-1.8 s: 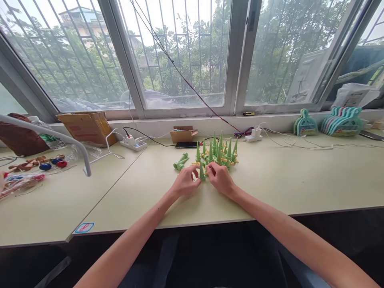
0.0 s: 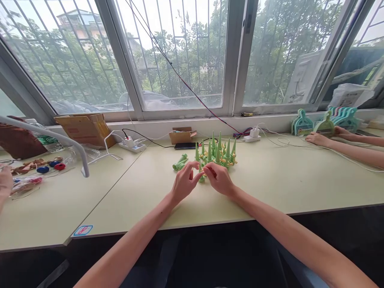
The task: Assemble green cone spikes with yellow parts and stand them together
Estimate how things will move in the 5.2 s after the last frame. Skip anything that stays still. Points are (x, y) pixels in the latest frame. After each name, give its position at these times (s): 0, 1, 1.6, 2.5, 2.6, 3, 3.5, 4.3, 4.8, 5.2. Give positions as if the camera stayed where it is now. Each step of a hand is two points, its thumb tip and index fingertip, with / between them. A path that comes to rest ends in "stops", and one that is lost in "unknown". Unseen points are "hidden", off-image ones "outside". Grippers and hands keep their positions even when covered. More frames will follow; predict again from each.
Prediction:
green cone spike: (202, 174) (194, 164) (194, 165) (195, 165) (195, 164) (196, 165) (197, 167) stops

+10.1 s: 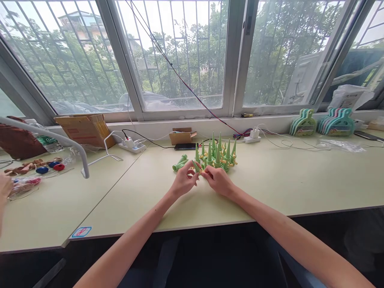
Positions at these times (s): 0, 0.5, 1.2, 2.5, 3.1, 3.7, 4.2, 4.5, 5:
green cone spike: (197, 168) (196, 167) (199, 170) (199, 173) (197, 173) (189, 158) stops
small yellow plastic part: (201, 173) (200, 175) (201, 177) (198, 178) (197, 177) (194, 171) (192, 167) stops
left hand: (201, 173)/(201, 169) (204, 175)/(202, 167) (200, 168)/(204, 167) (202, 169)/(205, 171) (201, 168)/(197, 176) (191, 156)/(189, 160) (190, 155)/(190, 157) (191, 156)/(191, 158) (182, 162)/(184, 162)

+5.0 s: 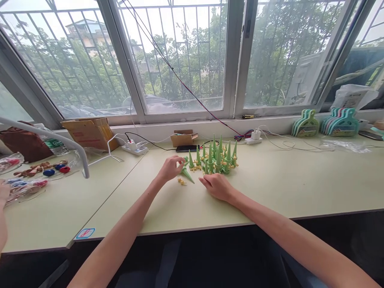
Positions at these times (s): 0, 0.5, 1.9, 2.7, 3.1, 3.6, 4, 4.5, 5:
green cone spike: (187, 176) (187, 176) (184, 160) (183, 162) (188, 169) (195, 175) (196, 176) stops
left hand: (183, 164)/(186, 164) (185, 172)/(193, 171) (186, 161)/(186, 161) (186, 162)/(186, 163) (190, 167)/(187, 170) (197, 176)/(197, 177) (199, 177)/(199, 178) stops
right hand: (201, 179)/(207, 187) (201, 181)/(208, 188) (199, 181)/(192, 177) (199, 181)/(193, 177) (204, 186)/(199, 188) (205, 184)/(203, 187) (209, 180)/(205, 182) (207, 178)/(207, 181) (205, 178)/(204, 182)

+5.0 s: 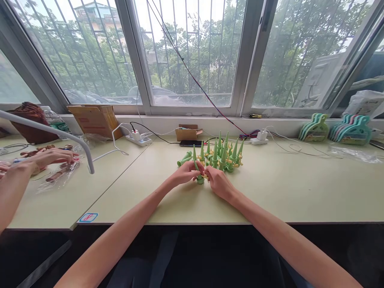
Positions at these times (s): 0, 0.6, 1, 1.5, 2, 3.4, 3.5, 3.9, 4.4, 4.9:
green cone spike: (199, 174) (199, 174) (199, 175) (200, 174) (200, 172) (203, 166) (203, 166) (203, 166) (205, 166) (206, 168)
small yellow plastic part: (205, 177) (205, 177) (205, 178) (206, 177) (205, 175) (207, 170) stops
left hand: (201, 173)/(205, 173) (202, 175)/(205, 174) (205, 175)/(205, 173) (206, 174)/(205, 175) (206, 172)/(205, 173) (194, 156)/(201, 162) (195, 154)/(199, 161) (203, 160)/(205, 166) (206, 167)/(206, 164) (207, 170)/(205, 165)
right hand: (208, 174)/(207, 178) (208, 174)/(207, 179) (208, 173)/(206, 179) (208, 173)/(207, 179) (206, 171)/(205, 177) (209, 167)/(211, 176) stops

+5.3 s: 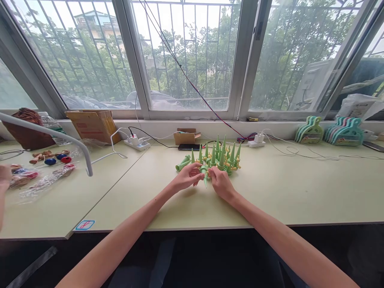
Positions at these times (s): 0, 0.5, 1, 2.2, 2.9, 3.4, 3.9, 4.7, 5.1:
left hand: (205, 174)/(204, 169) (207, 180)/(204, 170) (209, 179)/(202, 170) (205, 174)/(201, 183) (206, 173)/(207, 168) (204, 167)/(204, 173) (207, 175)/(207, 169) (206, 173)/(207, 164) (204, 169)/(202, 160)

